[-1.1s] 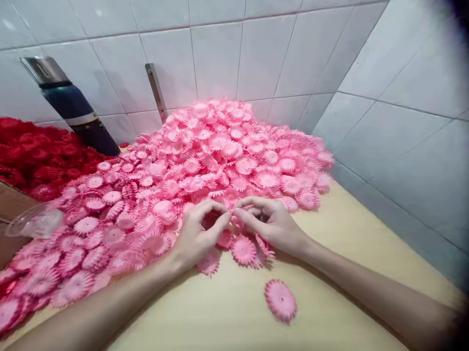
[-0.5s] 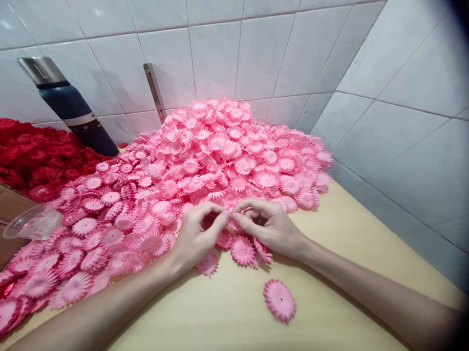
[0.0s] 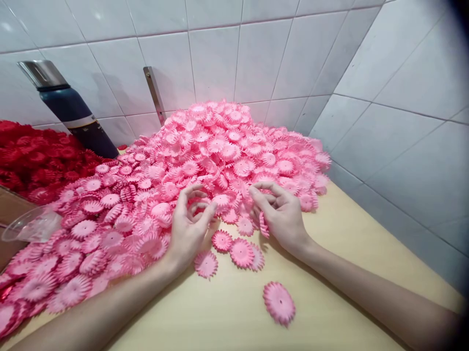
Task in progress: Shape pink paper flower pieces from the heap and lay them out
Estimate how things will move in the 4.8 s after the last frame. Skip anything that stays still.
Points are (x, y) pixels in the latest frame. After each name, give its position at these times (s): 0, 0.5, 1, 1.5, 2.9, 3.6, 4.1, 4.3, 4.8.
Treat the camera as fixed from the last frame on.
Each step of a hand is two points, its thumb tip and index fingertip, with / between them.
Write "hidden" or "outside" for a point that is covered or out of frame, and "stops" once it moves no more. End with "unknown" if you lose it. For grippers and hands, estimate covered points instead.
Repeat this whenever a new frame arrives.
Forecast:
pink paper flower stack: (264, 224) (253, 221) (243, 217) (232, 213) (233, 216) stops
left hand: (218, 203)/(207, 191) (248, 240)/(249, 237) (230, 214)/(235, 219) (231, 219)/(236, 218) (230, 216)/(230, 216) (228, 214)/(230, 220) (229, 216)/(231, 222) stops
right hand: (251, 191)/(251, 192) (240, 211)/(237, 207) (246, 207)/(246, 210) (236, 217)/(234, 220) (239, 212)/(238, 217) (236, 217)/(232, 220) (235, 216)/(233, 221) (234, 219)/(234, 224) (236, 220)/(236, 228)

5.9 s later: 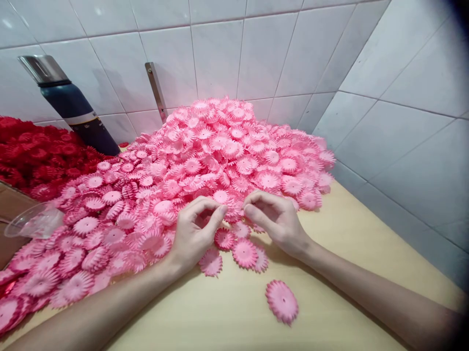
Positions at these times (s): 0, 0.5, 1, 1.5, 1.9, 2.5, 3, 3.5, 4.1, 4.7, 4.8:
deep pink paper flower stack: (224, 239) (224, 239) (224, 239) (224, 239) (224, 239) (224, 239) hidden hidden (220, 229) (234, 214) (234, 214)
pale pink paper flower piece: (259, 259) (259, 259) (259, 259) (259, 259) (259, 259) (254, 253) (262, 247) stops
pink paper flower stack: (234, 211) (235, 210) (246, 207) hidden hidden hidden hidden hidden hidden hidden hidden
left hand: (228, 209)/(228, 215) (222, 207)/(221, 214) (217, 200)/(218, 205) (232, 211)/(233, 218) (201, 195)/(204, 204) (245, 235)/(244, 229) (235, 219)/(228, 212) (223, 209)/(220, 207) (221, 207)/(218, 205) (236, 226)/(235, 209) (237, 225)/(234, 208)
right hand: (242, 209)/(245, 215) (250, 204)/(253, 214) (255, 196)/(263, 206) (238, 213)/(236, 212) (267, 180)/(270, 186) (256, 192)/(257, 193) (244, 213)/(241, 228) (232, 247)/(232, 240) (229, 238)/(225, 239) (240, 217)/(240, 222) (241, 217)/(240, 222)

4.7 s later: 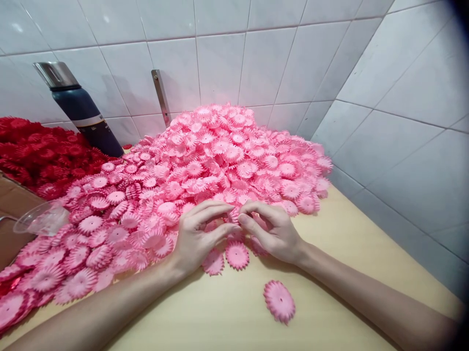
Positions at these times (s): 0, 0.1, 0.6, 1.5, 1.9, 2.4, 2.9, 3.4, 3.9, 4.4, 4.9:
pink paper flower stack: (279, 301) (279, 301) (279, 301) (279, 301) (279, 301) (279, 301) (279, 301) (264, 292) (221, 276) stops
left hand: (236, 227)/(235, 210) (237, 226)/(235, 210) (238, 230)/(242, 214) (233, 222)/(231, 218) (237, 222)/(236, 211) (225, 216)/(226, 208) (240, 273)/(255, 296) (262, 319)/(267, 327) (228, 216)/(230, 191) (233, 214)/(230, 198) (225, 209)/(224, 198)
right hand: (240, 219)/(240, 223) (241, 219)/(240, 223) (242, 219)/(240, 224) (241, 220)/(241, 225) (239, 215)/(240, 221) (239, 216)/(242, 220) (248, 207)/(244, 218) (251, 207)/(245, 220) (247, 210)/(244, 217) (242, 216)/(240, 221) (234, 233)/(229, 227)

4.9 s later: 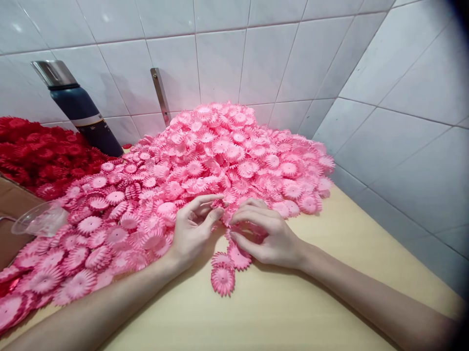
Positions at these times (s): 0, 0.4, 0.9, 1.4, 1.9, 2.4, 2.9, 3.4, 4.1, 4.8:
bright pink paper flower piece: (240, 254) (239, 236) stops
left hand: (226, 209)/(224, 198) (221, 203)/(217, 187) (220, 201)/(215, 185) (212, 206)/(211, 199) (237, 219)/(215, 220) (231, 209)/(219, 199) (236, 221)/(232, 196) (236, 220)/(232, 206) (239, 227)/(236, 200) (236, 220)/(236, 223)
right hand: (234, 233)/(229, 227) (241, 211)/(236, 207) (259, 200)/(247, 201) (243, 204)/(245, 205) (240, 214)/(238, 215) (253, 197)/(257, 186) (245, 212)/(243, 213) stops

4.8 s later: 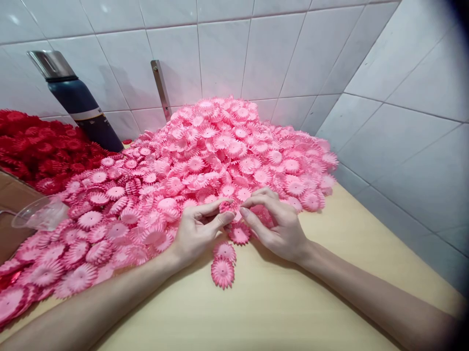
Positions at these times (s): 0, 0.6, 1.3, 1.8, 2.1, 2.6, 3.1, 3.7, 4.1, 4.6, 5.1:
pink paper flower stack: (230, 208) (234, 209) (236, 209) (239, 210) (237, 215) (240, 213) (240, 205) (238, 206) (239, 213) (242, 216) (242, 218)
left hand: (237, 216)/(237, 219) (241, 224)/(241, 219) (243, 218)/(230, 220) (237, 211)/(236, 219) (239, 218)/(232, 224) (234, 213)/(231, 225) (230, 210)/(229, 222) (242, 217)/(241, 228) (240, 224)/(240, 236) (237, 219)/(237, 240) (241, 216)/(240, 225)
right hand: (245, 211)/(243, 211) (245, 221)/(239, 223) (244, 216)/(242, 223) (247, 206)/(245, 214) (239, 219)/(243, 222) (245, 208)/(248, 217) (251, 204)/(254, 210) (246, 217)/(244, 215) (244, 218)/(239, 211) (247, 202)/(249, 201) (245, 208)/(247, 200)

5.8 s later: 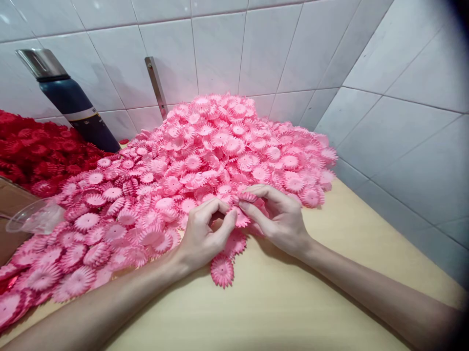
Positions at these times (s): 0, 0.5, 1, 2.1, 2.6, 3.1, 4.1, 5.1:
pink paper flower stack: (241, 216) (238, 217) (241, 218) (234, 214) (239, 212) (234, 214) (283, 306) (283, 306)
left hand: (237, 213)/(232, 225) (235, 218)/(238, 227) (236, 215)/(235, 227) (250, 230)/(236, 221) (234, 215)/(240, 212) (230, 201)/(219, 216) (245, 229)/(238, 200) (238, 219)/(233, 199)
right hand: (243, 206)/(243, 202) (243, 220)/(233, 213) (245, 205)/(246, 206) (240, 210)/(240, 214) (235, 218)/(239, 223) (231, 220)/(237, 231) (239, 211)/(239, 200) (243, 214)/(237, 200)

